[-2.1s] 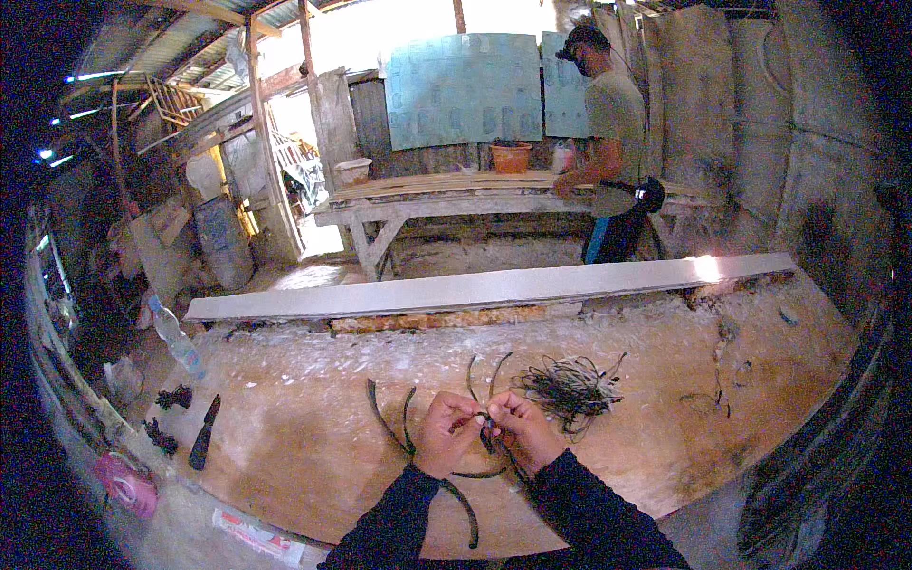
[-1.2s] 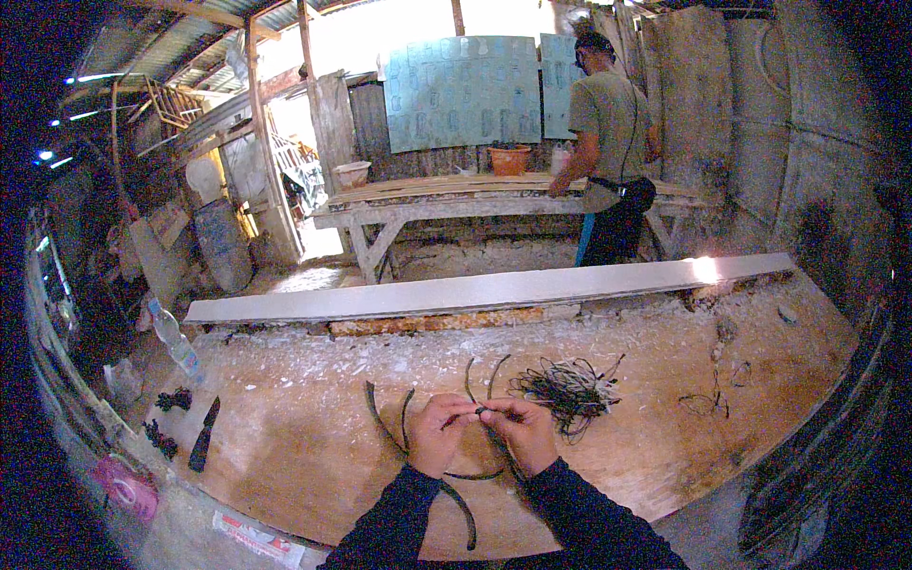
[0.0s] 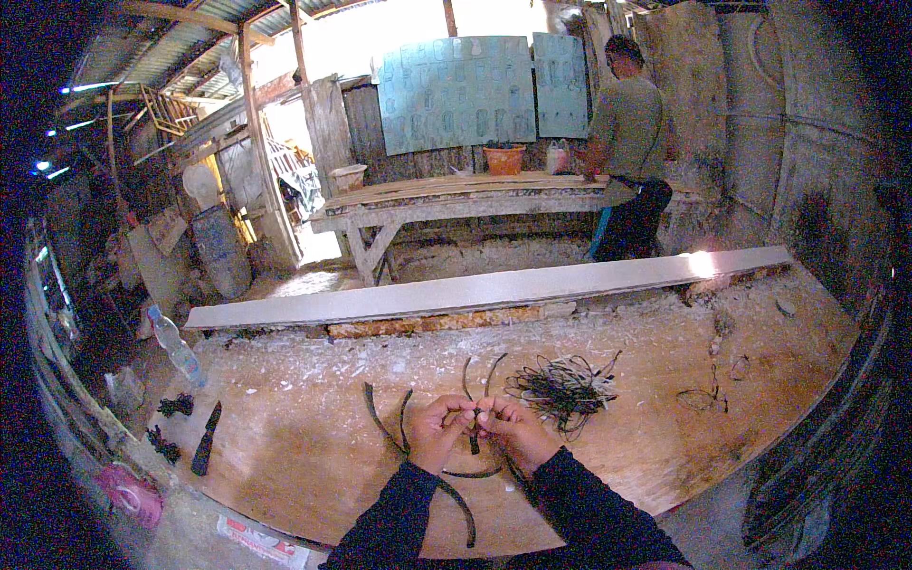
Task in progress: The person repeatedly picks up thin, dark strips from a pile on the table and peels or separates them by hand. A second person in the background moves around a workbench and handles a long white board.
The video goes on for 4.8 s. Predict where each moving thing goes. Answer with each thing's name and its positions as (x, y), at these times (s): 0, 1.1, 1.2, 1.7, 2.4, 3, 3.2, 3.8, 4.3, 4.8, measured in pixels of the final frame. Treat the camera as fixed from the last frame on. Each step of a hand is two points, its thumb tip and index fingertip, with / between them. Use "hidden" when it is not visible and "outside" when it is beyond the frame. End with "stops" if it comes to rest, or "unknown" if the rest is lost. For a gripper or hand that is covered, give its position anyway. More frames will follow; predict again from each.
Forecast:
thin black rubber strip: (475, 423) (481, 422) (481, 419) (480, 418) (474, 425) (472, 419) (473, 419) (478, 427) (464, 441) (475, 436)
left hand: (471, 412)/(469, 407) (477, 420)/(477, 410) (475, 419)/(475, 409) (474, 417)/(472, 407) (466, 411)/(468, 410) (452, 413)/(457, 406) (451, 410)/(456, 407) (465, 410)/(468, 412) (368, 380)/(367, 383) (465, 426)/(465, 433)
right hand: (479, 417)/(471, 411) (482, 414)/(477, 403) (481, 415)/(474, 400) (482, 415)/(477, 412) (474, 420)/(475, 409) (473, 426)/(471, 417) (475, 426)/(473, 419) (470, 422)/(471, 430) (462, 446)/(467, 457) (474, 432)/(476, 446)

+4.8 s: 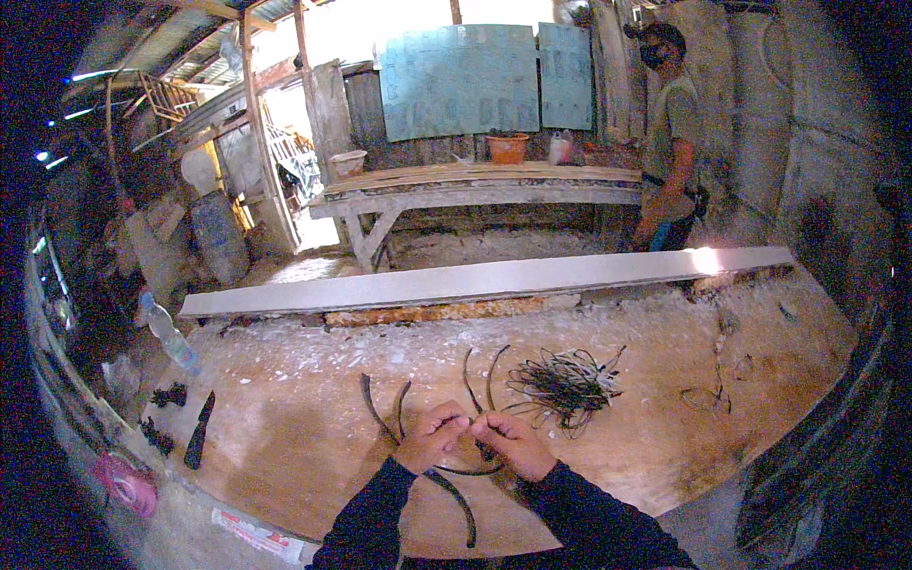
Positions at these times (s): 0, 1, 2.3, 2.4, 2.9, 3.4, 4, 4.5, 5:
thin black rubber strip: (476, 432) (468, 431) (469, 422) (470, 423) (488, 408) (492, 381) (491, 404) (527, 407) (460, 401)
left hand: (465, 422)/(465, 428) (456, 420)/(455, 441) (465, 417)/(466, 415) (465, 415)/(466, 414) (476, 402)/(467, 367) (465, 392)/(467, 383) (470, 394)/(461, 393) (526, 439)/(511, 436) (437, 383)/(433, 382)
right hand: (476, 428)/(477, 442) (470, 437)/(471, 447) (471, 431)/(471, 427) (472, 430)/(471, 426) (477, 411)/(482, 409) (523, 376)/(525, 377) (517, 401)/(513, 393) (534, 371)/(532, 359) (487, 428)/(485, 426)

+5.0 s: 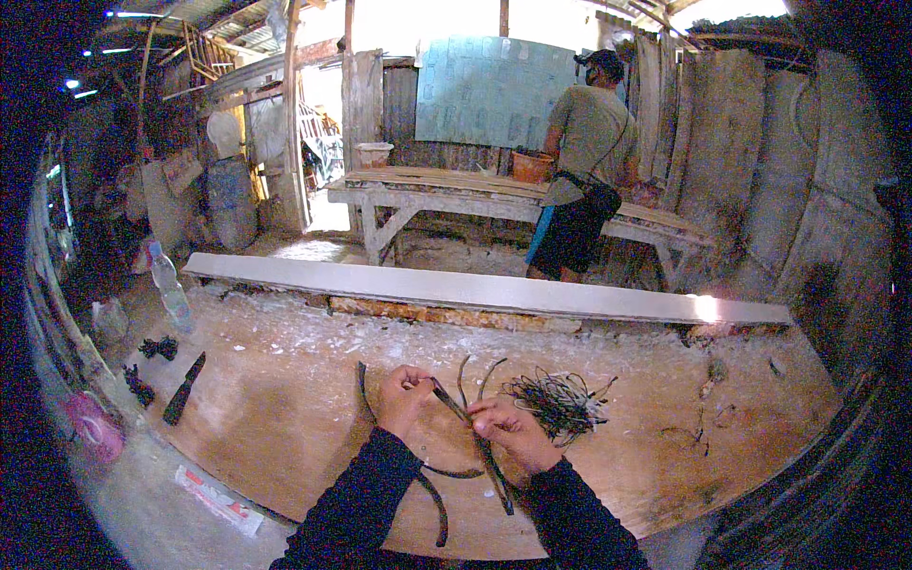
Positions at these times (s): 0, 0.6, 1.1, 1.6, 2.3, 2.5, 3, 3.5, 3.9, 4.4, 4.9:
thin black rubber strip: (452, 403) (481, 404) (505, 417) (451, 404) (464, 412) (483, 402) (508, 412) (451, 404) (447, 417) (489, 401) (510, 414)
left hand: (432, 383)/(428, 382) (465, 416)/(463, 410) (495, 445)/(488, 442) (432, 384)/(425, 387) (454, 409)/(457, 403) (467, 418)/(468, 412) (492, 436)/(484, 439) (435, 386)/(427, 388) (439, 397)/(438, 395) (471, 418)/(467, 417) (500, 443)/(491, 444)
right hand: (475, 434)/(473, 431) (492, 416)/(498, 414) (524, 389)/(526, 381) (473, 433)/(472, 432) (479, 435)/(485, 431) (495, 411)/(504, 409) (518, 392)/(523, 383) (471, 431)/(473, 424) (455, 454)/(452, 449) (499, 408)/(506, 407) (527, 393)/(526, 377)

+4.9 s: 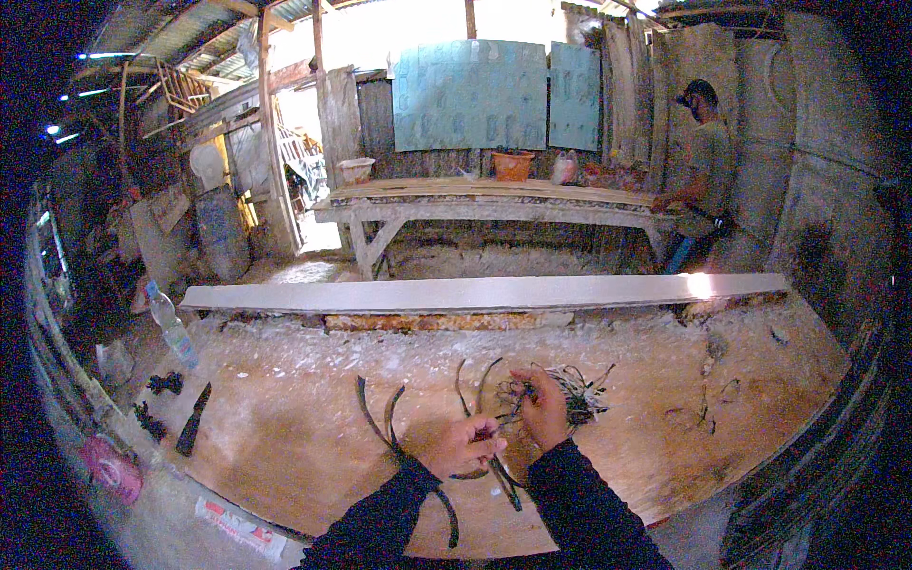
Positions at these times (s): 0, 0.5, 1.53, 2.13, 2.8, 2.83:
thin black rubber strip: (509, 412) (452, 402) (475, 407) (505, 416) (463, 403) (461, 402)
left hand: (502, 441)/(493, 443) (436, 386)/(424, 391) (466, 414)/(462, 408) (508, 453)/(498, 452) (448, 398)/(439, 399) (442, 393)/(434, 395)
right hand: (524, 390)/(521, 375) (483, 422)/(482, 414) (489, 422)/(496, 418) (514, 394)/(511, 383) (497, 412)/(499, 407) (488, 421)/(489, 416)

